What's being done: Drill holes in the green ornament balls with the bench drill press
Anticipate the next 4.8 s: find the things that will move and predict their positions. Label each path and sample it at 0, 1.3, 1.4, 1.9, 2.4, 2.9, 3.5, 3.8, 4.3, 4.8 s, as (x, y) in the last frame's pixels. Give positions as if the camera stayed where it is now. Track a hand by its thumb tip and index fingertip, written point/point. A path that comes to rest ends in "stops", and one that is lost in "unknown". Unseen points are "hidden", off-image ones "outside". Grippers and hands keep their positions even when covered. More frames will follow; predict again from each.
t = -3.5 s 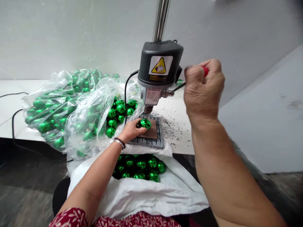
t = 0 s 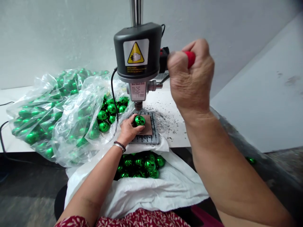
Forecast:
drill press feed lever with red knob: (189, 59) (185, 97) (181, 104) (175, 112) (193, 56) (190, 58) (189, 62) (189, 64) stops
shiny green ornament ball: (139, 122) (140, 122) (140, 122) (140, 122) (138, 127) (128, 167) hidden hidden hidden hidden
shiny green ornament ball: (104, 127) (104, 127) (104, 127) (104, 127) (104, 127) (104, 127) (105, 122) (123, 126) (130, 122) (132, 120)
left hand: (143, 126)/(140, 116) (144, 128)/(141, 119) (144, 128)/(140, 119) (144, 128)/(140, 119) (141, 132)/(138, 122) (117, 148)/(122, 132) (111, 126)/(107, 116) (127, 131)/(120, 116) (134, 126)/(130, 116) (136, 122)/(134, 116)
right hand: (171, 53)/(182, 61) (170, 97)/(173, 97) (167, 101)/(171, 102) (165, 108)/(168, 110) (178, 47)/(177, 60) (177, 55)/(177, 64) (174, 52)/(175, 67) (173, 52)/(177, 67) (176, 55)/(181, 67) (173, 58)/(184, 66)

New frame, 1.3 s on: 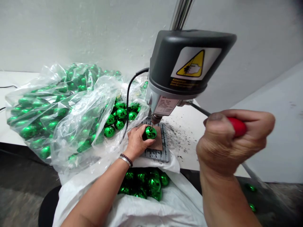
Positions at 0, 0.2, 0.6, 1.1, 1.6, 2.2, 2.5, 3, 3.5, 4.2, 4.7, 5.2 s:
drill press feed lever with red knob: (236, 127) (227, 134) (212, 140) (260, 78) (256, 80) (258, 85) (261, 88) (259, 89) (261, 90) (259, 89) (258, 83) (252, 48)
shiny green ornament ball: (150, 133) (150, 133) (150, 133) (148, 139) (135, 188) hidden hidden hidden hidden hidden hidden hidden
shiny green ornament ball: (109, 131) (109, 131) (109, 131) (109, 131) (109, 131) (112, 127) (135, 138) (141, 132) (142, 130) (148, 132) (147, 131) (150, 131)
left hand: (153, 140)/(150, 129) (153, 140)/(150, 129) (153, 140)/(150, 129) (150, 146)/(148, 134) (123, 162)/(131, 144) (118, 132)/(114, 121) (140, 145)/(132, 125) (144, 138)/(140, 125) (146, 133)/(143, 125) (151, 139)/(149, 127) (150, 138)/(146, 125) (152, 139)/(150, 124)
right hand: (210, 121)/(213, 122) (204, 124)/(208, 127) (197, 132)/(199, 133) (240, 63)/(232, 78) (235, 72)/(232, 83) (239, 68)/(228, 86) (245, 68)/(234, 88) (241, 74)/(244, 89) (234, 76)/(254, 90) (233, 76)/(244, 90) (235, 67)/(246, 83) (233, 37)/(239, 59)

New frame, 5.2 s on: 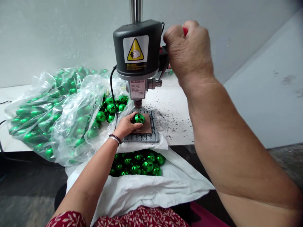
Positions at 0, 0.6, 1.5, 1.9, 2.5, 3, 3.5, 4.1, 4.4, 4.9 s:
drill press feed lever with red knob: (184, 32) (187, 36) (187, 78) (184, 86) (187, 75) (185, 85) (186, 76) (184, 82) (182, 89) (189, 56)
shiny green ornament ball: (139, 119) (140, 119) (139, 119) (140, 119) (139, 119) (140, 120) (139, 119) (139, 119) (139, 118) (135, 127)
left hand: (142, 125)/(139, 113) (141, 125)/(139, 113) (141, 126)/(140, 114) (141, 126)/(140, 113) (141, 126)/(141, 116) (142, 126)/(140, 115) (141, 125)/(140, 115) (142, 124)/(141, 115) (141, 124)/(141, 116) (140, 133)/(138, 124)
right hand: (172, 25)/(177, 42) (171, 31)/(179, 45) (174, 73)/(177, 80) (173, 83)/(175, 87) (175, 69)/(177, 78) (173, 81)/(173, 86) (174, 70)/(176, 78) (172, 79)/(173, 83) (170, 85)/(173, 89) (171, 46)/(178, 64)

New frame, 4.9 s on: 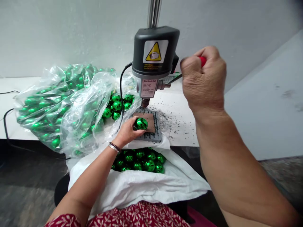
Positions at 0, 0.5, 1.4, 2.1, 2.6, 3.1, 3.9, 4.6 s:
drill press feed lever with red knob: (202, 61) (201, 63) (201, 63) (201, 63) (200, 60) (202, 48) (195, 84) (189, 99)
shiny green ornament ball: (141, 124) (133, 135) (134, 131) (137, 119) (142, 119) stops
left hand: (144, 131)/(143, 122) (135, 139)/(133, 126) (130, 125)/(137, 128) (142, 121)/(138, 118) (145, 123)/(141, 114) stops
right hand: (187, 51)/(191, 67) (188, 58)/(188, 66) (187, 58)/(189, 66) (186, 56)/(194, 64) (184, 55)/(195, 62) (185, 44)/(194, 56) (180, 79)/(186, 84) (179, 94)/(180, 96)

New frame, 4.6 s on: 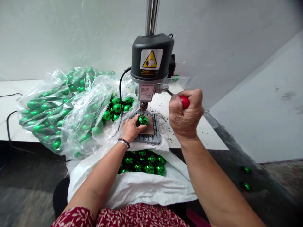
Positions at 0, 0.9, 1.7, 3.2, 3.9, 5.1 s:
drill press feed lever with red knob: (184, 102) (196, 64) (197, 68) (195, 69) (195, 69) (193, 82)
shiny green ornament ball: (143, 121) (138, 136) (135, 164) hidden hidden hidden
shiny green ornament ball: hidden hidden hidden (135, 120) (137, 120) (142, 121)
left hand: (145, 126)/(141, 116) (140, 143)/(139, 130) (129, 141)/(132, 128) (139, 121)/(136, 117) (142, 123)/(140, 116) (145, 126)/(142, 115)
right hand: (175, 97)/(177, 100) (184, 59)/(185, 68) (184, 62)/(183, 70) (179, 63)/(190, 70) (180, 62)/(192, 69) (180, 76)/(185, 82)

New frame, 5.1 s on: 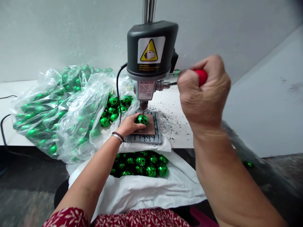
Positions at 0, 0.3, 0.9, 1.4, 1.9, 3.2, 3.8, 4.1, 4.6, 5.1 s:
drill press feed lever with red knob: (201, 77) (197, 87) (189, 101) (205, 48) (205, 50) (205, 55) (202, 54) (203, 54) stops
shiny green ornament ball: (142, 120) (143, 120) (143, 120) (141, 122) (137, 144) (136, 168) stops
shiny green ornament ball: hidden hidden hidden hidden hidden (106, 115) (132, 123) (133, 120) (137, 119) (142, 120)
left hand: (145, 126)/(142, 114) (145, 126)/(143, 114) (145, 127)/(143, 115) (143, 130)/(142, 119) (136, 157)/(136, 138) (111, 120)/(110, 111) (134, 123)/(134, 117) (136, 120)/(134, 115) (141, 123)/(137, 115) (144, 125)/(142, 113)
right hand: (184, 70)/(191, 77) (186, 83)/(186, 87) (178, 98)/(178, 103) (188, 41)/(191, 54) (191, 46)/(193, 57) (189, 50)/(191, 60) (186, 46)/(193, 59) (186, 48)/(197, 57) stops

